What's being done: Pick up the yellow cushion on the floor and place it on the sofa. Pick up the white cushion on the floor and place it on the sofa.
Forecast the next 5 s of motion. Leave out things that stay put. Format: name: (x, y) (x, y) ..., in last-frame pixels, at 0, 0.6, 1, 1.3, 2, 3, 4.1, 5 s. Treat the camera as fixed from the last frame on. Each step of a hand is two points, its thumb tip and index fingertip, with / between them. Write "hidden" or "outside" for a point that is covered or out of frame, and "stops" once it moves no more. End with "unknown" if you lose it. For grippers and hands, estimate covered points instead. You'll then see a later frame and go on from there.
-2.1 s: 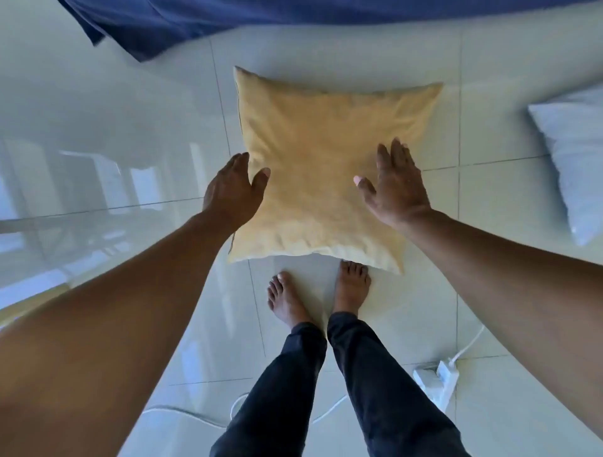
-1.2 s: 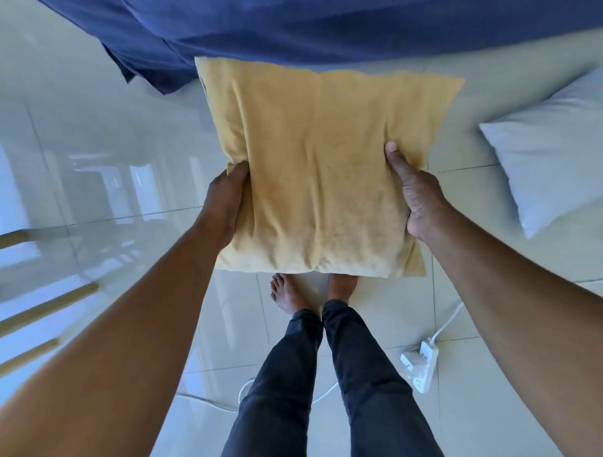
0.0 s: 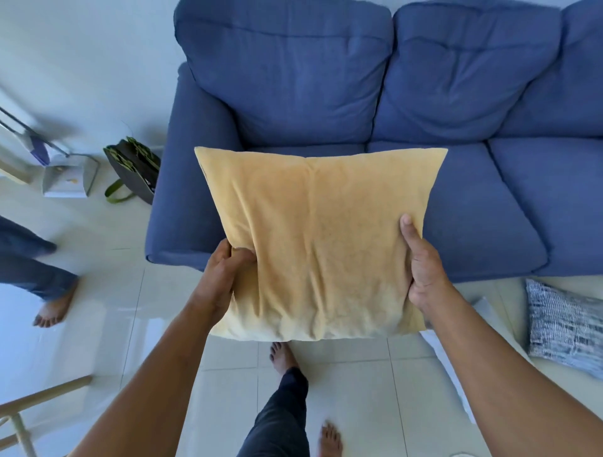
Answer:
yellow cushion: (320, 243) (316, 160) (313, 141) (308, 124) (303, 135) (297, 143) stops
left hand: (256, 257)/(257, 238) (263, 151)/(267, 138) (267, 118)/(266, 110) (263, 103)/(260, 93) (243, 62)/(242, 64) (303, 95)/(298, 93) outside (532, 319)/(526, 306)
right hand: (397, 210)/(381, 220) (378, 94)/(370, 115) (356, 89)/(361, 96) (343, 86)/(351, 89) (349, 61)/(354, 62) (392, 87)/(390, 94) outside (565, 364)/(569, 380)

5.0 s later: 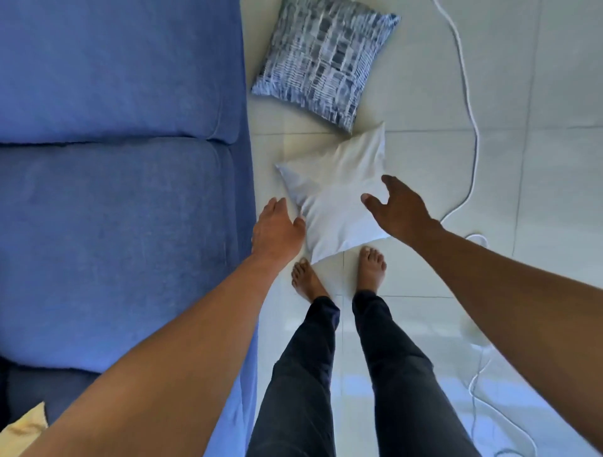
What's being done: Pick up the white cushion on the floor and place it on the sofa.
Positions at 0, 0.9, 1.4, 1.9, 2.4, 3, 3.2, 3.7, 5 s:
white cushion: (339, 196) (345, 189) (332, 151) (229, 161) (89, 211) (40, 247) (3, 246) outside (8, 276)
left hand: (297, 215)/(280, 200) (319, 189)/(314, 190) (272, 154)/(266, 158) (6, 270)/(24, 240) outside outside outside outside outside

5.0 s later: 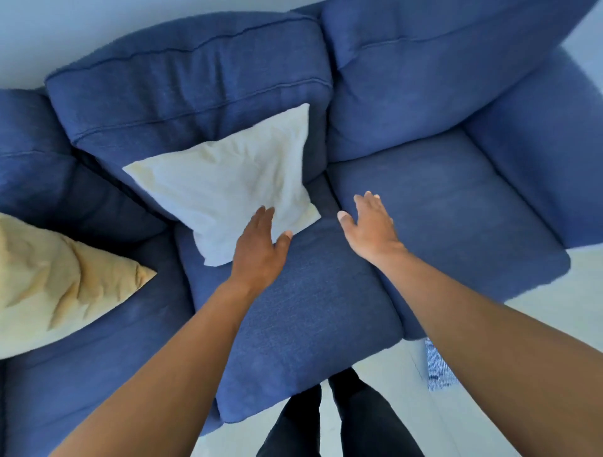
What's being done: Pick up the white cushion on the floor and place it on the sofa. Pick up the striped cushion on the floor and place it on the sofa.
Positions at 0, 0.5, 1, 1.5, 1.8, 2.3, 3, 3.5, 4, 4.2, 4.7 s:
black and white striped cushion: (438, 366) (438, 366) (438, 366) (438, 366) (438, 366) (475, 338) (594, 360) outside outside outside (503, 134)
left hand: (291, 231)/(273, 209) (453, 293)/(434, 255) outside/(589, 341) (590, 357)/(573, 323) (532, 335)/(519, 312) (490, 312)/(470, 295) (582, 329)/(575, 325) outside outside (598, 147)/(569, 147) (483, 128)/(463, 131)
right hand: (347, 214)/(363, 201) (509, 309)/(531, 294) outside outside (561, 379)/(568, 385) (502, 356)/(492, 366) outside outside outside outside (567, 110)/(573, 94)

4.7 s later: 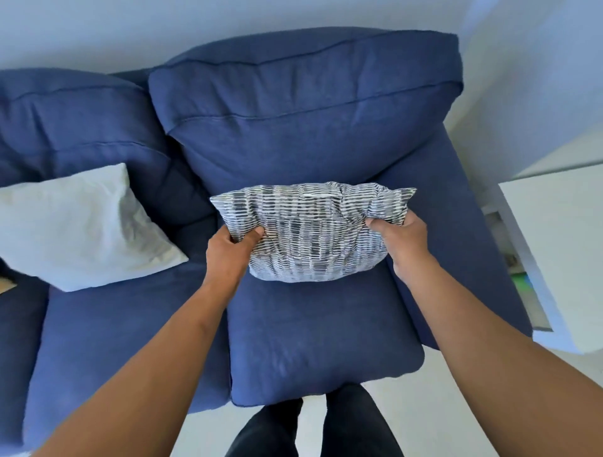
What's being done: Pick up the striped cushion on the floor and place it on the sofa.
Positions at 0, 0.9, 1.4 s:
black and white striped cushion: (314, 232) (302, 191) (302, 189)
left hand: (262, 229)/(255, 224) (251, 182)/(241, 182) (250, 178)/(243, 181)
right hand: (365, 226)/(372, 211) (342, 147)/(355, 155) (355, 152)/(359, 155)

